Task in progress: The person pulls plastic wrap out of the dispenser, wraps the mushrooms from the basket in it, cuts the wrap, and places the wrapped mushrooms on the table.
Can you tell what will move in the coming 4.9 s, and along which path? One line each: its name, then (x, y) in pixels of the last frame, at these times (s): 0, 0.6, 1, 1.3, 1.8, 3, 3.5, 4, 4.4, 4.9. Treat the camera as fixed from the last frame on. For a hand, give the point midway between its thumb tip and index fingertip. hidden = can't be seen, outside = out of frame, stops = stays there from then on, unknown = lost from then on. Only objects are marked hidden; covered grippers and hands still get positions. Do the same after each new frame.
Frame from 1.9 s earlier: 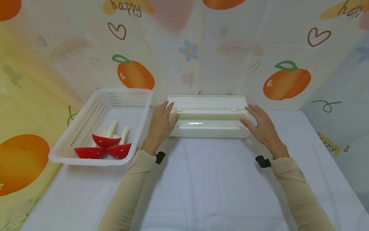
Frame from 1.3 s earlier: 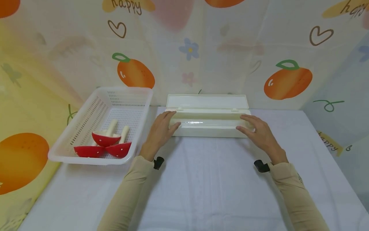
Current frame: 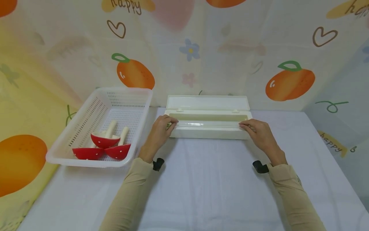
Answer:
left hand: (174, 123) (173, 120) (172, 119) (172, 119) (171, 118) (168, 120) (165, 122) (163, 123) stops
right hand: (237, 126) (239, 125) (241, 128) (241, 127) (244, 126) (252, 128) (255, 129) (259, 130) (264, 132) (267, 133)

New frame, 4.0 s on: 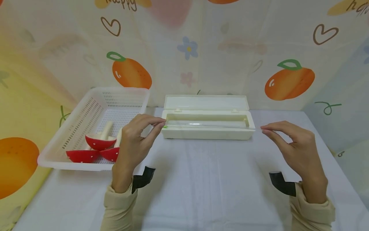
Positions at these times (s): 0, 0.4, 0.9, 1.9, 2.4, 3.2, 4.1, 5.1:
clear plastic wrap sheet: (211, 126) (212, 127) (212, 128) (211, 149) (210, 157) (208, 166) (207, 168) (206, 169)
left hand: (160, 124) (159, 125) (158, 125) (152, 174) (156, 193) (163, 205) (165, 210) (149, 184)
right hand: (259, 131) (264, 133) (268, 134) (272, 179) (264, 191) (246, 206) (241, 202) (245, 199)

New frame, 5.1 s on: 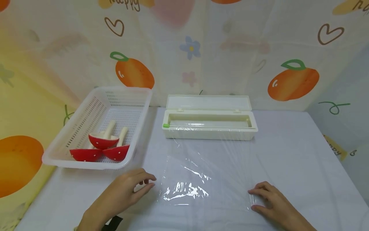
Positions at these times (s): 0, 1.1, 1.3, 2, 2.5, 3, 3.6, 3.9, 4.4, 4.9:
red toy mushroom with white stem: (118, 149) (118, 149) (119, 148) (121, 146) (120, 139) (118, 138) (132, 137) (149, 140) (174, 149) (194, 151)
left hand: (151, 184) (122, 152) (120, 150) (118, 146) (114, 138) (112, 137) (125, 134) (142, 138) (169, 144) (191, 146)

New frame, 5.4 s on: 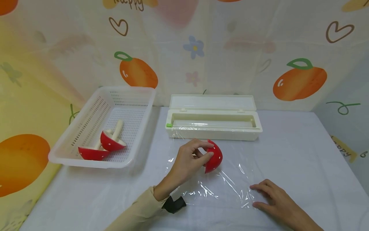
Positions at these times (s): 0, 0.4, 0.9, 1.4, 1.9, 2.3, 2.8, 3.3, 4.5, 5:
red toy mushroom with white stem: (211, 156) (215, 160) (218, 161) (215, 159) stops
clear plastic wrap sheet: (212, 172) (212, 172) (212, 172) (212, 172) (212, 172) (212, 172) (210, 167) (211, 158) (211, 151) (209, 149)
left hand: (208, 151) (215, 156) (218, 159) (207, 163) (191, 174) (178, 193) (168, 196) (170, 178) (182, 142) (187, 144)
right hand: (247, 196) (247, 195) (247, 195) (245, 199) (246, 197) (245, 204) (247, 202) (252, 183) (242, 151) (232, 145)

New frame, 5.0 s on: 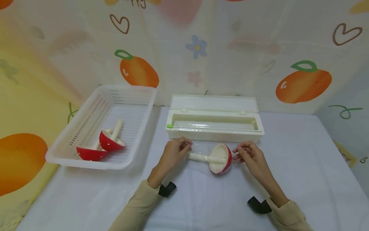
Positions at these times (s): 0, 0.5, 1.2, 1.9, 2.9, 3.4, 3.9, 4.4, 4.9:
red toy mushroom with white stem: (216, 158) (216, 158) (216, 156) (220, 150) (221, 146) (221, 139) (223, 131) (224, 124) (225, 128)
clear plastic wrap sheet: (211, 151) (211, 151) (211, 150) (212, 147) (211, 144) (210, 140) (211, 133) stops
left hand: (188, 145) (192, 154) (192, 156) (193, 153) (197, 155) (193, 144) (194, 134) (193, 126) (194, 129)
right hand: (234, 148) (232, 153) (226, 155) (222, 154) (220, 145) (221, 138) (223, 130) (224, 122) (227, 127)

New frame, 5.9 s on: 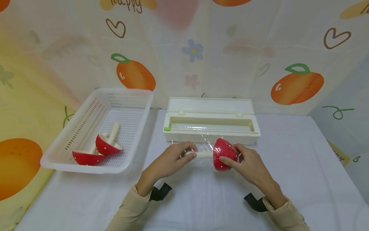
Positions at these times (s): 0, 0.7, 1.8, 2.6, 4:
red toy mushroom with white stem: (220, 155) (215, 160) (210, 159) stops
clear plastic wrap sheet: (207, 149) (206, 153) (196, 153) stops
left hand: (194, 155) (192, 165) (175, 136) (166, 128) (166, 128)
right hand: (222, 155) (218, 160) (220, 145) (183, 133) (166, 129)

